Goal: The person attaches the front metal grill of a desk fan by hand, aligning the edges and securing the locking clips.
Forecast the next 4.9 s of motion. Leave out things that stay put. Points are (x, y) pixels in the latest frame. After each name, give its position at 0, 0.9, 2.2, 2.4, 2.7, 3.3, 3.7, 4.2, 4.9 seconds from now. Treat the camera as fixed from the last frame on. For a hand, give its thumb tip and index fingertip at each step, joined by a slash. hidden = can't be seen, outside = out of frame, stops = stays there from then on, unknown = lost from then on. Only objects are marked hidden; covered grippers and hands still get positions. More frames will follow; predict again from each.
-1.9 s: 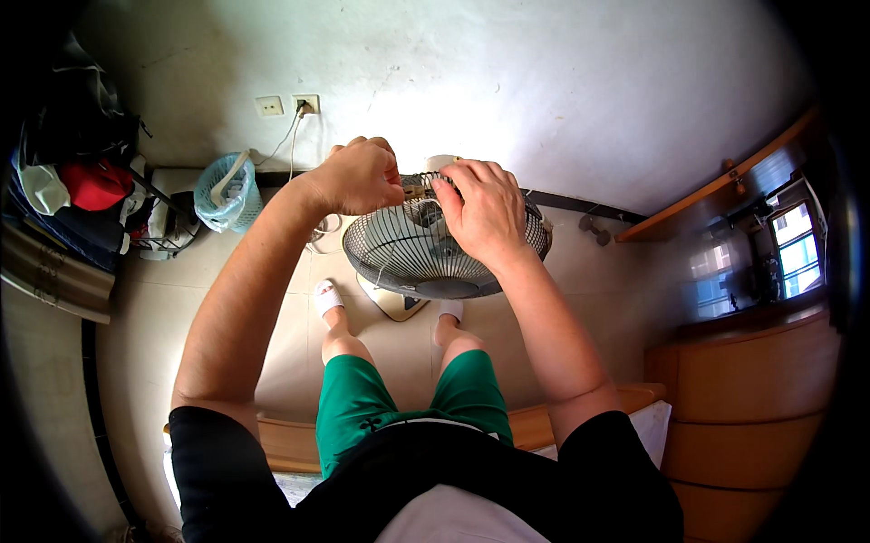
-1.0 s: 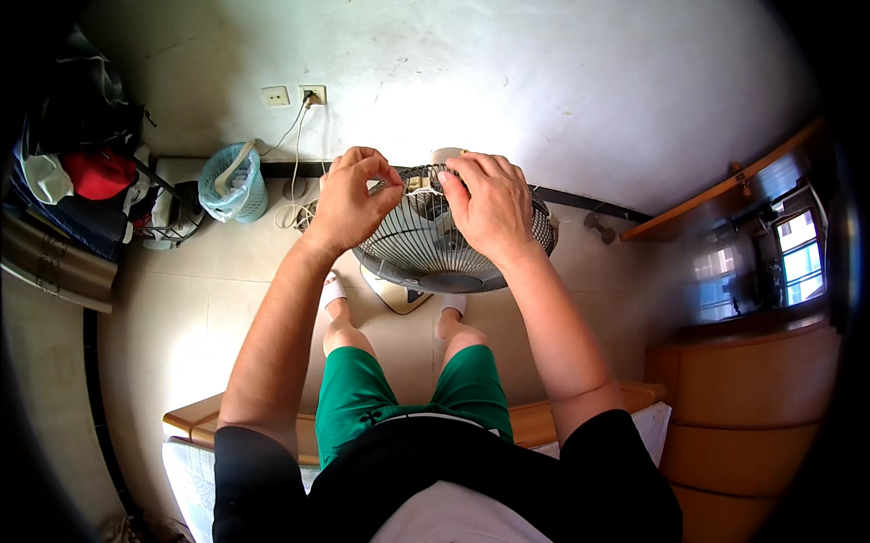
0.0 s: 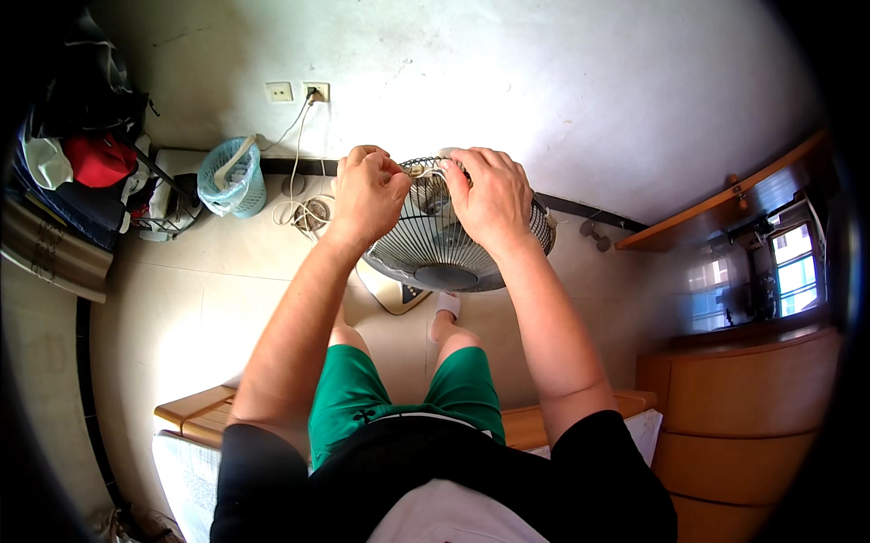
left hand: (397, 177)/(391, 176) (406, 192)/(399, 182) (402, 176)/(400, 176) (407, 178)/(402, 176) (417, 180)/(406, 177) (406, 179)/(407, 173) (401, 173)/(406, 172) (405, 171)/(402, 168) (409, 177)/(403, 172)

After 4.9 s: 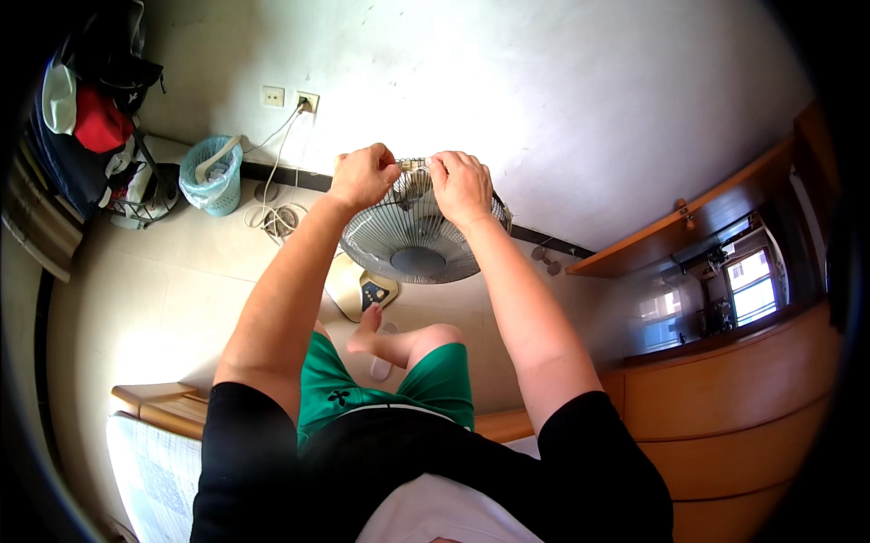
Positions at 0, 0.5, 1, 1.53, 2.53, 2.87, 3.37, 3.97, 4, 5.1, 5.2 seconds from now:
thin white wire tie: (411, 167) (413, 170) (413, 167) (403, 170) (406, 169) (397, 169) (406, 168) (390, 182) (390, 182) (402, 165) (411, 162)
left hand: (395, 168)/(388, 166) (394, 171)/(392, 165) (393, 167)/(386, 165) (385, 173)/(380, 172) (393, 167)/(384, 170) (382, 165)/(383, 167) (400, 167)/(385, 160) (364, 190)/(353, 192) (370, 192)/(359, 191) (393, 179)/(388, 171) (394, 180)/(391, 174)

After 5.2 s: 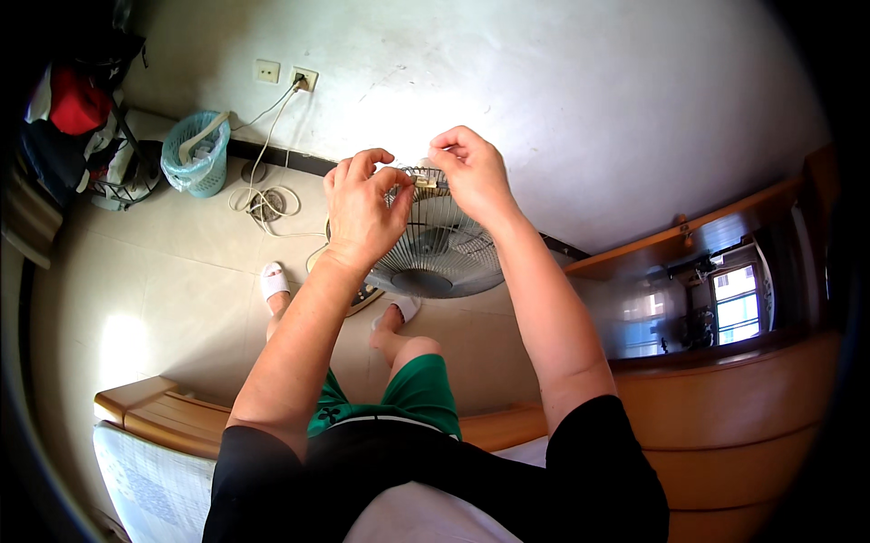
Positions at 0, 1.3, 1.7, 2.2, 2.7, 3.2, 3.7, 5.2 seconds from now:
thin white wire tie: (424, 170) (407, 167) (401, 158) (401, 158) (392, 163) (383, 169) (400, 158) (397, 173)
left hand: (403, 191)/(401, 183) (391, 180)/(385, 177) (386, 179)/(379, 171) (384, 173)/(372, 166) (376, 173)/(364, 172) (370, 174)/(357, 170) (377, 181)/(371, 173) (393, 188)/(385, 176)
right hand: (430, 153)/(433, 151) (485, 213)/(498, 200) (490, 236)/(525, 219) (472, 288)/(434, 292) (451, 283)/(412, 270) (444, 275)/(415, 268) (443, 275)/(420, 266) (410, 316)/(408, 323)

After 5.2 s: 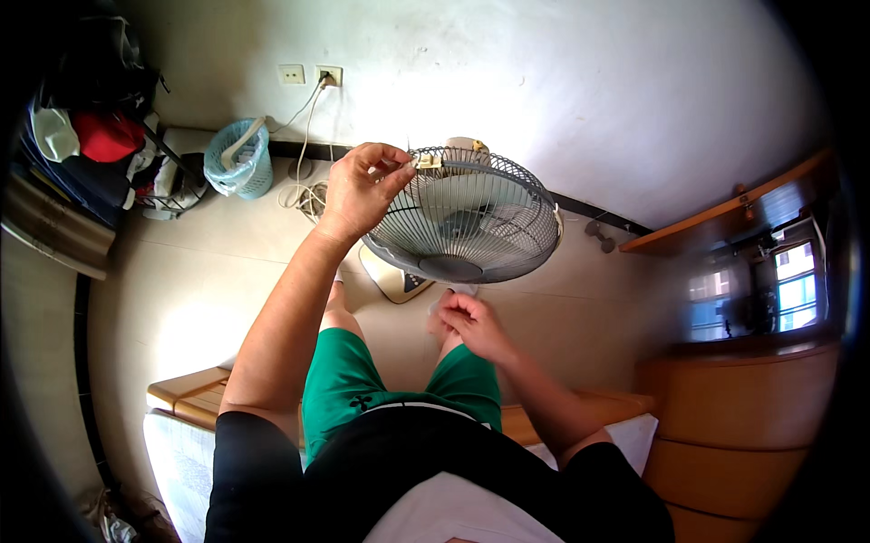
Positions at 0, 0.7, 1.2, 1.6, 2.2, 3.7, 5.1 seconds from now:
thin white wire tie: (413, 157) (418, 166) (441, 151) (431, 152) (435, 140) (423, 150) (421, 155)
left hand: (410, 173)/(402, 161) (425, 172)/(413, 161) (429, 174)/(421, 166) (423, 170)/(420, 163) (423, 167)/(421, 163) (412, 162)/(406, 165) (408, 164)/(399, 162)
right hand: (447, 303)/(446, 311) (434, 162)/(434, 160) (451, 142)/(456, 146) (447, 164)/(446, 150) (450, 165)/(456, 159) (442, 163)/(448, 158) (440, 164)/(445, 160)

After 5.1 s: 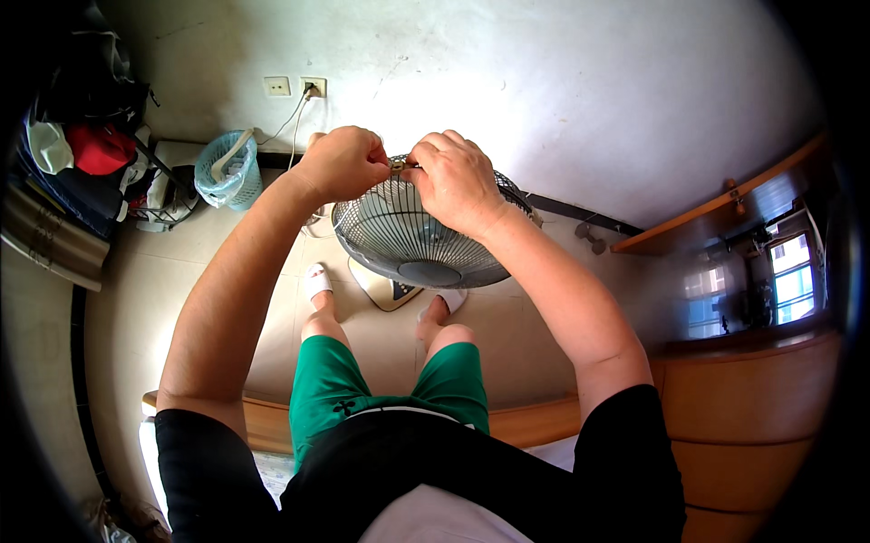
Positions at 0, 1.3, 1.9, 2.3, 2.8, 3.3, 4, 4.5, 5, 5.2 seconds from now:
left hand: (383, 173)/(374, 172) (387, 167)/(373, 159) (374, 139)/(365, 137) (396, 175)/(373, 177) (378, 127)/(359, 125) (384, 169)/(371, 167) (382, 152)/(382, 149) (388, 172)/(372, 167) (372, 194)/(376, 175) (376, 201)/(374, 186)

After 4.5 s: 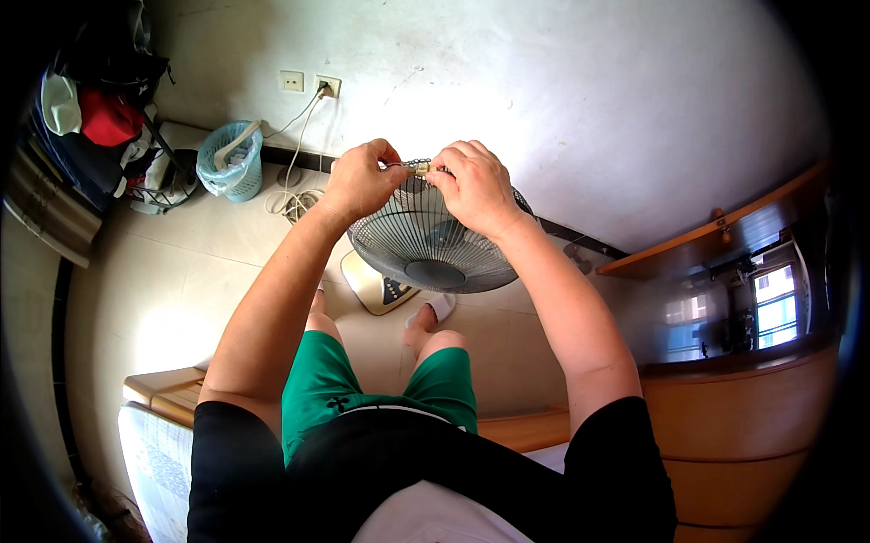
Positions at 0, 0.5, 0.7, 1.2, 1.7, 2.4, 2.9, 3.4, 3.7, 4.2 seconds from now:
thin white wire tie: (406, 167) (405, 177) (405, 183) (416, 162) (407, 147) (393, 203) (424, 183) (407, 185) (411, 169) (402, 152)
left hand: (406, 175)/(389, 168) (393, 192)/(397, 175) (394, 200)/(392, 186) (412, 157)/(422, 146) (390, 173)/(391, 161) (341, 206)/(332, 206) (419, 182)/(422, 177) (426, 164)/(429, 164) (432, 180)/(425, 173) (370, 47)/(382, 41)
right hand: (432, 175)/(441, 172) (432, 176)/(441, 173) (431, 178)/(440, 175) (430, 169)/(425, 167) (419, 147)/(419, 149) (446, 162)/(449, 159) (450, 192)/(455, 174) (450, 191)/(454, 175) stops

